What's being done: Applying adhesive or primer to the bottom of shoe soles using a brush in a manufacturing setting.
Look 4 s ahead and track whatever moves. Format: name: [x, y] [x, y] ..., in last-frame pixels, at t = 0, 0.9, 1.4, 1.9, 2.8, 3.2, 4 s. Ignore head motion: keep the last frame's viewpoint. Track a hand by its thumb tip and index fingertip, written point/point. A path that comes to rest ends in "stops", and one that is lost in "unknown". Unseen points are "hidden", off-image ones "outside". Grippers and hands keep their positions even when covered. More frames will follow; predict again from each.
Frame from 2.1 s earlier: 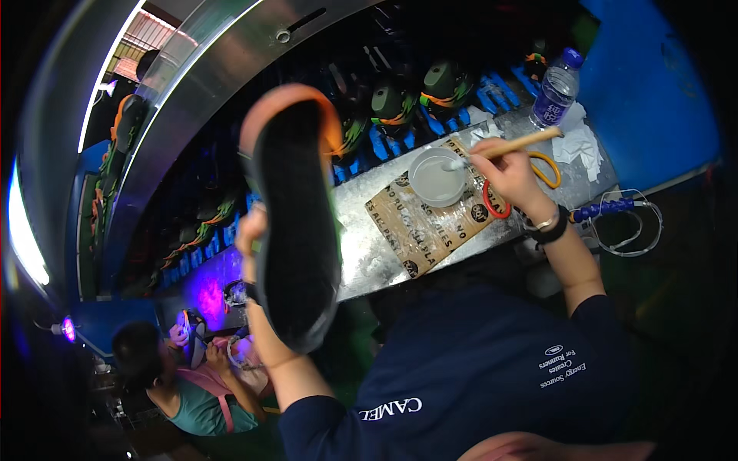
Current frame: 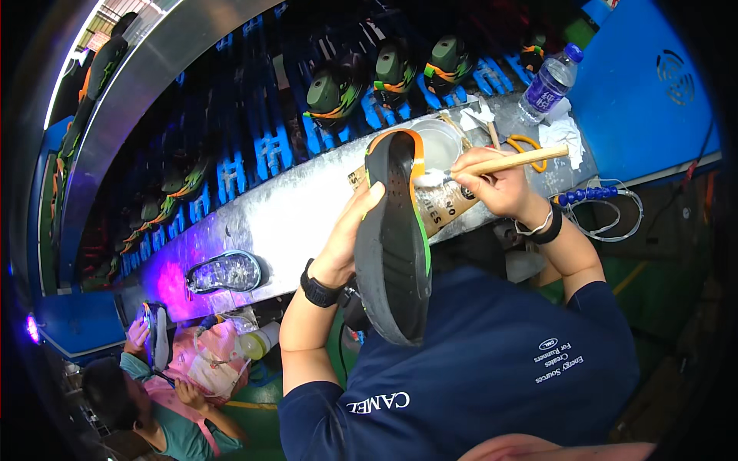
wooden-handled glue brush: [498, 164] [511, 197] [513, 211] [509, 149] [582, 176] [593, 174] [584, 183]
black sole with orange and green trim: [394, 236] [391, 221] [386, 230] [385, 218] hidden hidden hidden
left hand: [379, 185]/[397, 175] [385, 163]/[398, 145] [383, 170]/[394, 144] [378, 161]/[395, 146] unknown
right hand: [460, 179]/[457, 175] [469, 220]/[465, 213] [472, 237]/[467, 231] [486, 157]/[479, 151] [574, 173]/[565, 170] [582, 170]/[577, 170] [579, 179]/[570, 174]

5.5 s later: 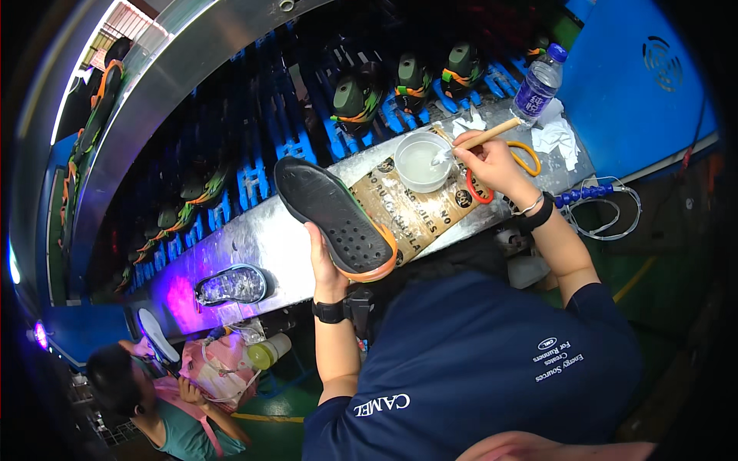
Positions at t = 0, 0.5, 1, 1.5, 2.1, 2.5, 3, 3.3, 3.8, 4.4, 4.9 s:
wooden-handled glue brush: [479, 139] [506, 143] [493, 157] [494, 178] [501, 152] [500, 176] [507, 152] [502, 152] [502, 149] [517, 117] [508, 192]
black sole with orange and green trim: [336, 219] [342, 122] [360, 125] [370, 110] [356, 122] [353, 121] [373, 131] [386, 133] [396, 139] [407, 152] [393, 138]
left hand: [304, 224]/[339, 203] [350, 168]/[336, 130] [380, 182]/[358, 131] [392, 194]/[316, 114] [391, 189]/[356, 140] [390, 184]/[351, 124] [386, 162]/[363, 119] [396, 160]/[378, 120] [402, 164]/[388, 128] [415, 177]/[405, 137] [405, 163]/[387, 121]
right hand: [458, 153]/[457, 148] [474, 155]/[471, 141] [454, 174]/[451, 163] [458, 194]/[455, 183] [470, 165]/[466, 153] [465, 191]/[460, 181] [470, 162]/[468, 154] [463, 166]/[460, 158] [461, 165]/[460, 158] [474, 117]/[474, 108] [465, 194]/[464, 189]

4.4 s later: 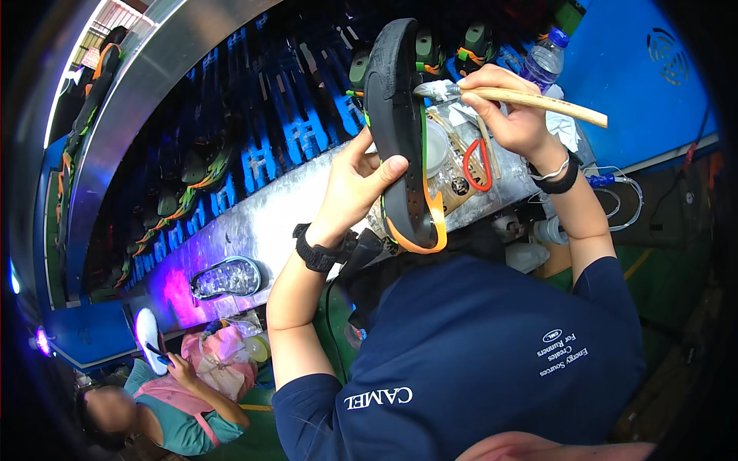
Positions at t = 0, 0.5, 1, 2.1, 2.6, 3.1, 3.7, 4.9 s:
wooden-handled glue brush: [513, 98] [505, 176] [506, 174] [607, 210] [582, 165] [550, 144] [544, 155] [521, 146]
black sole with orange and green trim: [400, 136] [386, 122] [386, 120] hidden hidden hidden hidden hidden
black sole with orange and green trim: hidden hidden hidden hidden hidden [103, 70] [65, 76] [312, 234]
left hand: [407, 160]/[397, 120] [396, 146]/[378, 104] [399, 148]/[377, 99] unknown
right hand: [468, 99]/[468, 89] [460, 179]/[459, 172] [464, 185]/[460, 178] [600, 204]/[597, 196] [576, 160]/[573, 152] [542, 140]/[535, 133] [535, 152]/[527, 142] [497, 162]/[494, 134]

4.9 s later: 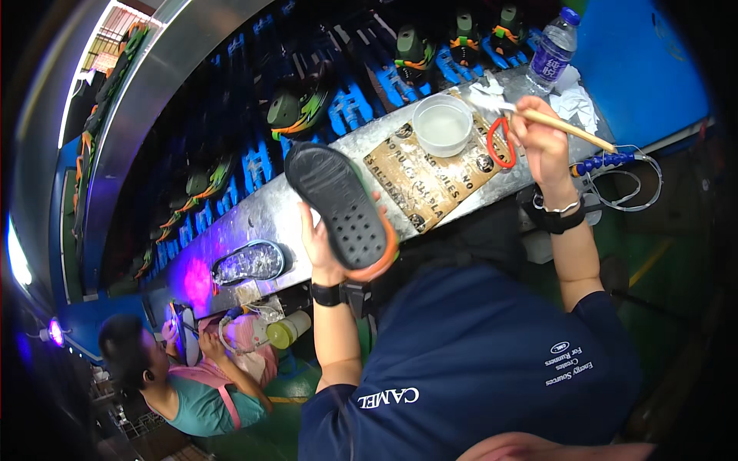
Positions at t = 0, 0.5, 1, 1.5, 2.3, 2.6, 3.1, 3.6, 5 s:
wooden-handled glue brush: [547, 120] [505, 99] [504, 99] [500, 97] [510, 119] [509, 118] [515, 147] [520, 127] [536, 75]
black sole with orange and green trim: [341, 211] [347, 167] [338, 129] [345, 86] [346, 79] [347, 81] [325, 76] [339, 83] [404, 116]
left hand: [305, 203]/[354, 182] [312, 171]/[357, 149] [340, 153]/[334, 124] [379, 147]/[352, 95] [383, 147]/[356, 90] [384, 145]/[358, 89] [387, 148]/[364, 112] [382, 146]/[359, 99] [413, 158]/[401, 106]
right hand: [524, 136]/[520, 108] [475, 106]/[475, 106] [472, 108]/[473, 104] [471, 119]/[473, 116] [467, 140]/[465, 132] [462, 132]/[459, 122] [473, 163]/[470, 151] [481, 141]/[477, 130] [479, 82]/[475, 69]

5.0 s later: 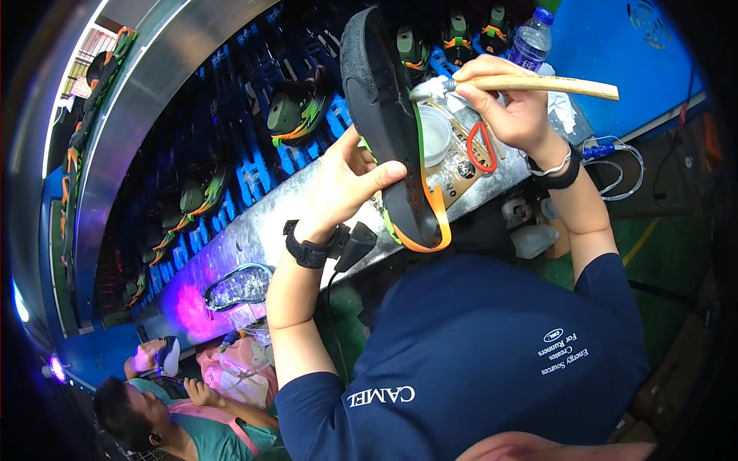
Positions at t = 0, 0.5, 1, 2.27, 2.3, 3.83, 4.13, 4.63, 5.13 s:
wooden-handled glue brush: [517, 83] [531, 127] [630, 196] [551, 126] [551, 128] [477, 99] [471, 128] [477, 136] [484, 134]
black sole with orange and green trim: hidden hidden [79, 70] [116, 22] [118, 16] [340, 238] [354, 246] [346, 250] [364, 249]
left hand: [404, 169]/[389, 119] [404, 138]/[386, 96] unknown
right hand: [463, 93]/[459, 80] [481, 128]/[483, 120] [616, 187]/[614, 175] [537, 125]/[534, 119] [536, 126]/[533, 119] [446, 115]/[448, 112] [434, 148]/[430, 141] [437, 150]/[432, 143] [446, 147]/[444, 139]

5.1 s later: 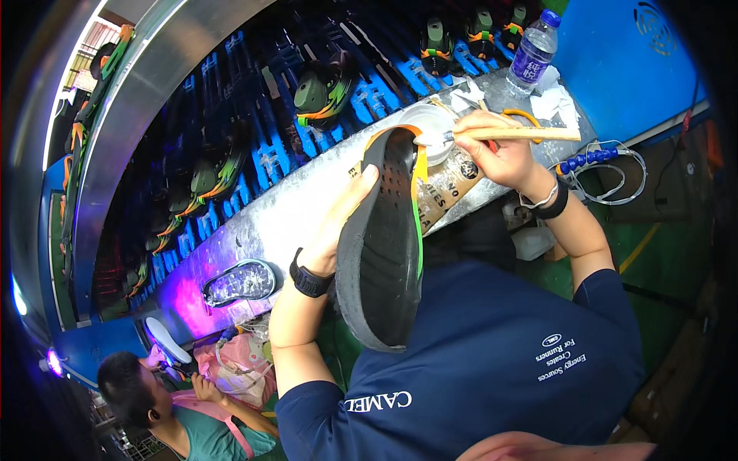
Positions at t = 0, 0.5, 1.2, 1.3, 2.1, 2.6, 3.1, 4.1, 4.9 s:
wooden-handled glue brush: [498, 134] [505, 144] [509, 171] [513, 180] [528, 147] [562, 130] [597, 167] [575, 140] [541, 127]
black sole with orange and green trim: [382, 240] [385, 232] [394, 221] [393, 219] [362, 214] [361, 156] outside outside outside
left hand: [371, 167]/[398, 167] [372, 164]/[390, 159] [391, 149]/[397, 138] [390, 146]/[398, 137] [368, 133]/[379, 130] [349, 86]/[363, 54] unknown
right hand: [461, 145]/[459, 137] [467, 153]/[466, 147] [465, 187]/[462, 180] [469, 196]/[464, 188] [493, 154]/[490, 142] [540, 131]/[534, 119] [581, 161]/[573, 152] [565, 134]/[559, 132] [527, 123]/[521, 122]

